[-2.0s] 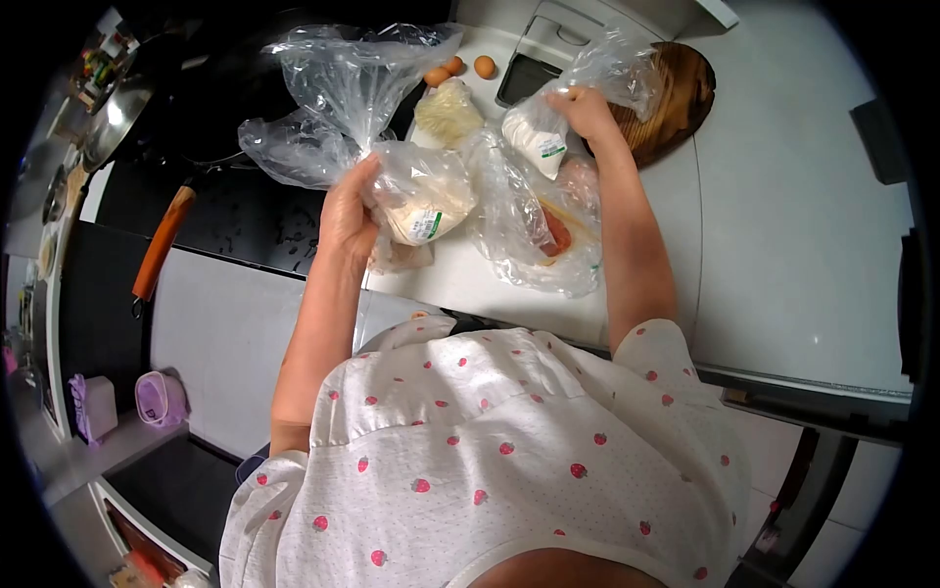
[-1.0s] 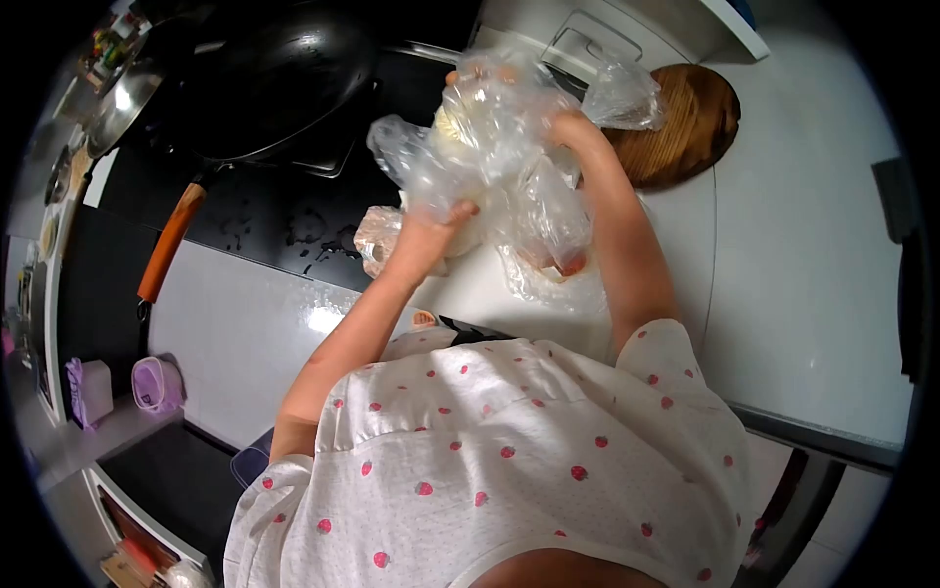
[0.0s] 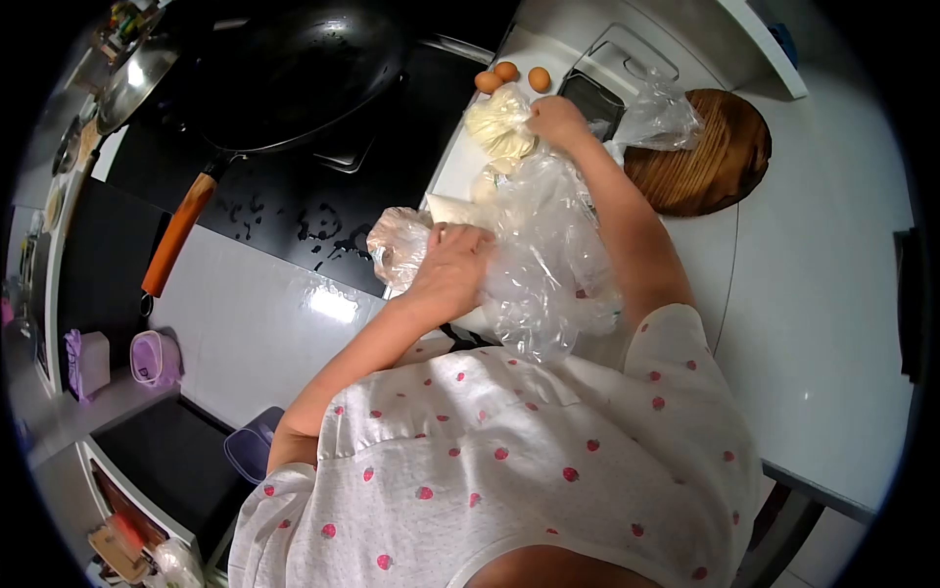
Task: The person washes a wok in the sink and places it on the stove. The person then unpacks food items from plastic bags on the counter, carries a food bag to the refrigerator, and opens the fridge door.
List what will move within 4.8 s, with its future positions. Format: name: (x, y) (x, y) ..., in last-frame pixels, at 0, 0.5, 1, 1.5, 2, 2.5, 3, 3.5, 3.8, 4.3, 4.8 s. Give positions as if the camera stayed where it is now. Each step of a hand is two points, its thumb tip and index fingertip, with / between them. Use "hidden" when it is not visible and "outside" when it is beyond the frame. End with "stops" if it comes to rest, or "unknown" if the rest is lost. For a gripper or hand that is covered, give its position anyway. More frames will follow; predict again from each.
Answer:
clear bag of yellow flour: (501, 125) (549, 52) (556, 191) (548, 210) (542, 218) (472, 227) (562, 185) (590, 210) (579, 194) (579, 178) (575, 179)
clear bags of beige powder: (477, 209) (519, 405) stops
left hand: (478, 276)/(491, 260) (427, 224)/(434, 199) (507, 212)/(525, 139) (442, 135)/(474, 108) (507, 218)/(498, 119) (458, 153)/(507, 131) (443, 185)/(514, 166) (472, 175)/(536, 174) (485, 184)/(538, 174) stops
right hand: (532, 122)/(536, 120) (605, 18)/(588, 10) (659, 63)/(618, 32) (679, 71)/(641, 40) (673, 90)/(648, 34) (709, 156)/(683, 127) (723, 108)/(685, 96) (727, 137)/(687, 99) (719, 128)/(682, 93) (701, 98)/(678, 73) (699, 97)/(678, 72)

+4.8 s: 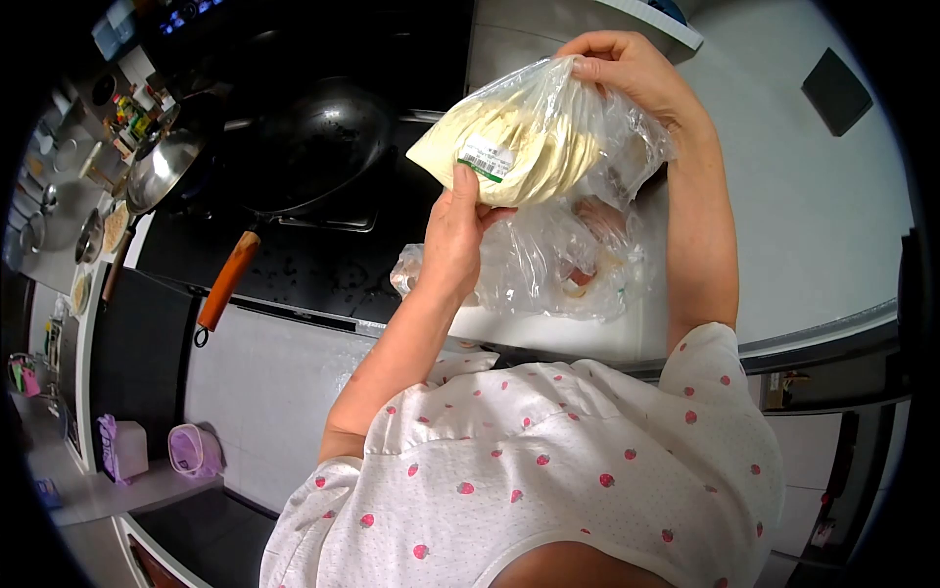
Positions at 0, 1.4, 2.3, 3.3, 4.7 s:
clear bag of yellow flour: (510, 141) (505, 128) (339, 211) (329, 275) (437, 252)
clear bags of beige powder: (514, 256) (514, 256) (505, 238) (495, 230) (495, 230)
left hand: (458, 162)/(500, 160) (425, 144)/(382, 121) (277, 179)/(277, 163) (273, 275)/(274, 267) (395, 224)/(399, 215)
right hand: (569, 71)/(556, 65) (553, 55)/(545, 47) (474, 290)/(450, 247) (504, 302)/(498, 297) (557, 151)/(558, 146)

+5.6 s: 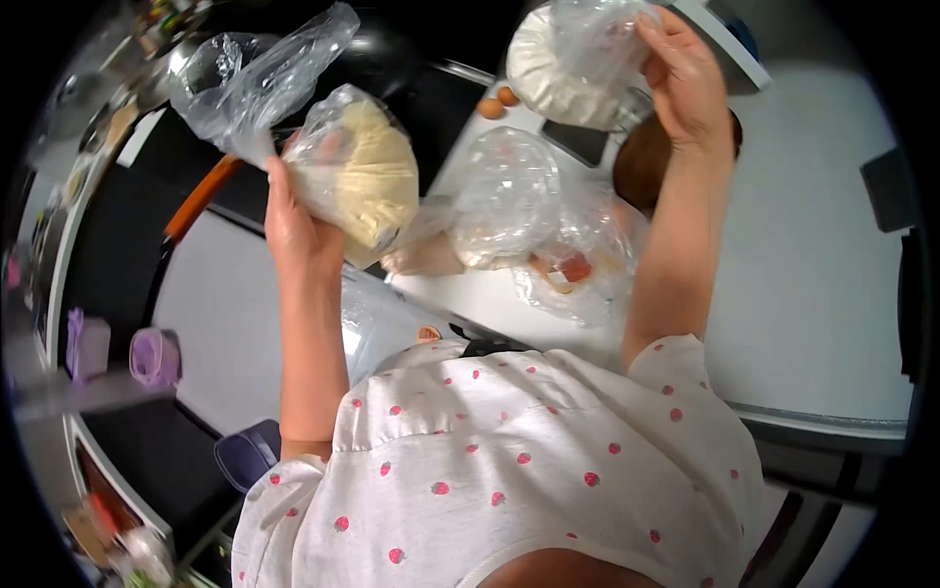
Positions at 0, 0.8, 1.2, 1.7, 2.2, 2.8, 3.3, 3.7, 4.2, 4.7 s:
clear bag of yellow flour: (360, 176) hidden hidden hidden hidden hidden hidden outside outside outside
clear bag of white flour: (570, 66) (180, 532) (212, 571) outside outside outside outside outside outside outside
left hand: (276, 160)/(307, 136) (152, 501)/(147, 478) (187, 553)/(176, 543) outside outside outside outside outside outside outside
right hand: (640, 18)/(626, 11) (149, 497)/(137, 486) (203, 546)/(192, 535) outside outside outside outside outside outside outside

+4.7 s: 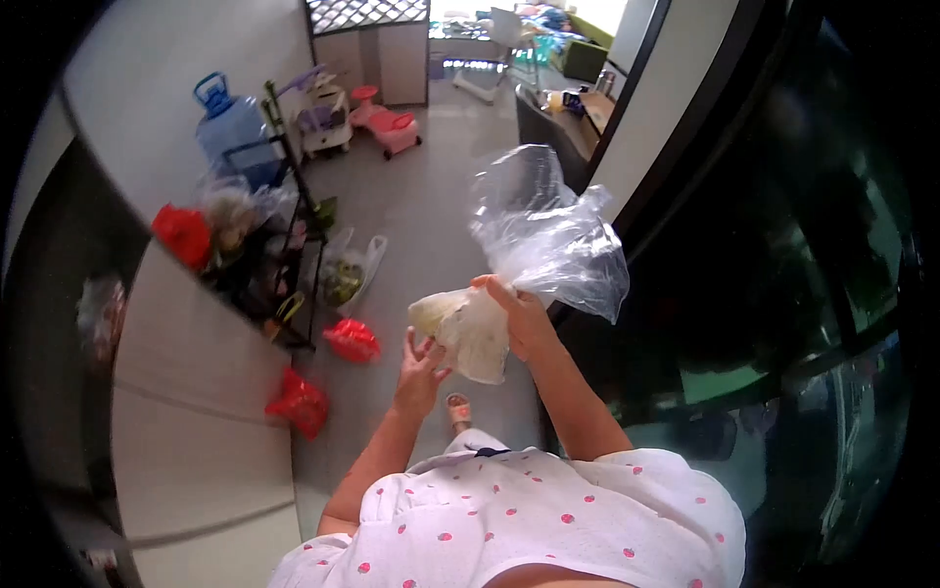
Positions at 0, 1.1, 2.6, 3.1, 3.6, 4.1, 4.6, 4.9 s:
clear bag of yellow flour: (436, 315) (438, 83) (551, 37) (594, 47) (624, 72) (624, 77) (606, 66) (592, 61)
clear bag of white flour: (480, 338) (443, 88) (555, 38) (596, 49) (627, 75) (626, 79) (611, 69) (597, 65)
upper left refrigerator door: hidden (644, 88) (644, 88) (644, 88) (644, 88) (641, 77) (631, 66) (605, 36)
left hand: (445, 354)/(431, 327) (441, 71)/(440, 77) (558, 33)/(559, 35) (597, 46)/(599, 49) (628, 69)/(628, 77) (631, 69)/(634, 78) (610, 62)/(612, 70) (596, 55)/(596, 59)
right hand: (490, 282)/(478, 283) (450, 65)/(451, 67) (558, 36)/(562, 37) (605, 46)/(606, 50) (637, 73)/(637, 77) (634, 76)/(634, 81) (616, 66)/(616, 69) (600, 61)/(601, 64)

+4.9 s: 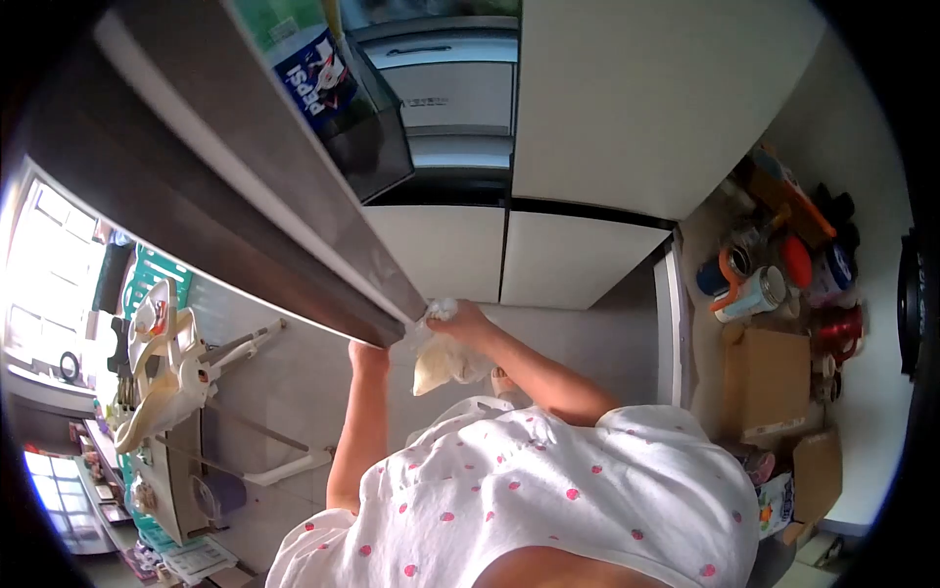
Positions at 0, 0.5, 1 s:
clear bag of yellow flour: (435, 365) (411, 272) (422, 182)
clear bag of white flour: (468, 357) (448, 266) (458, 184)
upper left refrigerator door: (228, 184) (184, 223) (194, 237)
left hand: (373, 311)/(371, 299) (285, 355)/(290, 343) (380, 277)/(387, 276)
right hand: (430, 324)/(434, 317) (430, 220)/(435, 220) (452, 139)/(452, 145)

